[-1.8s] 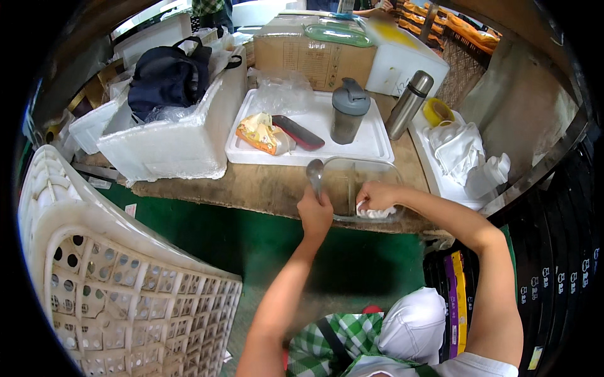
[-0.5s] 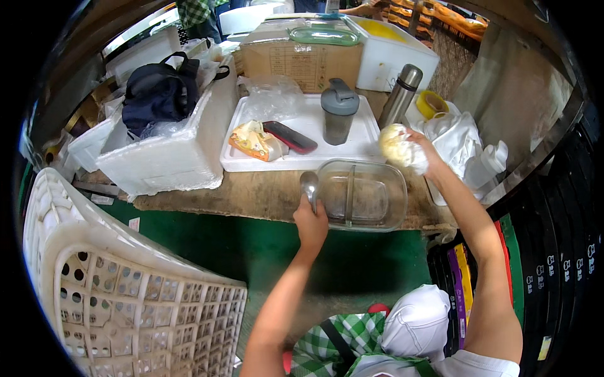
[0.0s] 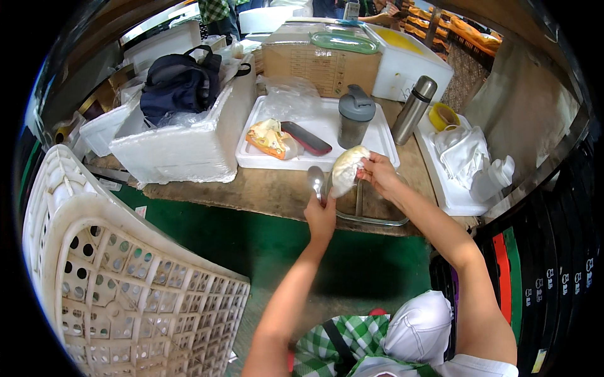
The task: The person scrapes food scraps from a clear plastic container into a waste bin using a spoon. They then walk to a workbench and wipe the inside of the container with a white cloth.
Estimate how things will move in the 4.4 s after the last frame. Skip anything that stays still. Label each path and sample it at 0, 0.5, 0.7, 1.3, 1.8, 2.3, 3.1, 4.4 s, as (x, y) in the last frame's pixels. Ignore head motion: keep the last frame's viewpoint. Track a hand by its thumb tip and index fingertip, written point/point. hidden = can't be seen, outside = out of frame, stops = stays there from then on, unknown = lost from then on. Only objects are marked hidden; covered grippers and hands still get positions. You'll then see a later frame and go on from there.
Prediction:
metal spoon: (317, 182) (306, 182) (292, 179) (293, 181) (319, 183) (324, 182) (320, 183) (387, 199)
crumpled stained tissue: (347, 169) (336, 179) (323, 181) (351, 173) (337, 200) (340, 181) (366, 212) (447, 196)
left hand: (333, 190)/(325, 197) (336, 190)/(334, 188) (327, 186)/(324, 181) (315, 190)/(307, 190) (330, 193)/(325, 198) (331, 192)/(326, 200) (325, 195)/(323, 193) (391, 208)/(380, 187)
right hand: (359, 160)/(352, 156) (348, 177)/(342, 167) (339, 198)/(337, 188) (356, 179)/(361, 170) (343, 195)/(345, 191) (346, 184)/(350, 181) (380, 208)/(381, 207) (449, 203)/(454, 200)

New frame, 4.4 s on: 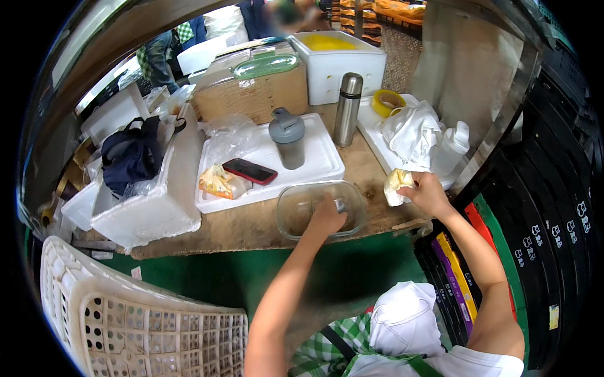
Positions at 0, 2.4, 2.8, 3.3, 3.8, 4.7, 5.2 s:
metal spoon: (339, 205) (326, 215) stops
clean white tissue: hidden hidden hidden hidden hidden (233, 154) (217, 161)
orange tissue pack: (223, 183) (223, 183) (222, 178) (218, 190) (222, 193) (231, 174) (206, 177)
left hand: (346, 212)/(332, 195) (290, 267)/(304, 238) (278, 300)/(281, 273) (275, 288)/(274, 272) (276, 283)/(275, 269) (278, 268)/(275, 250) (239, 175)/(196, 150)

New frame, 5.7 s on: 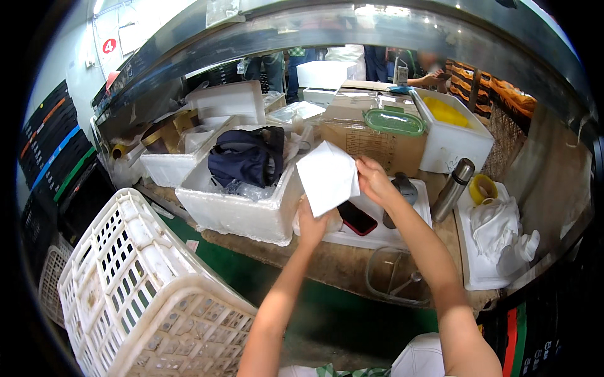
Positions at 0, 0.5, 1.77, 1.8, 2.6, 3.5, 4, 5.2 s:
clean white tissue: (328, 176) (350, 287) (412, 301) (421, 309) hidden hidden hidden (464, 337)
orange tissue pack: (326, 220) (340, 213) stops
left hand: (329, 212)/(307, 193) (350, 283)/(345, 272) (403, 301)/(401, 294) (410, 308)/(409, 299) outside outside outside (360, 215)/(348, 213)
right hand: (355, 159)/(347, 159) (366, 277)/(367, 265) (435, 290)/(433, 286) (450, 295)/(447, 291) unknown

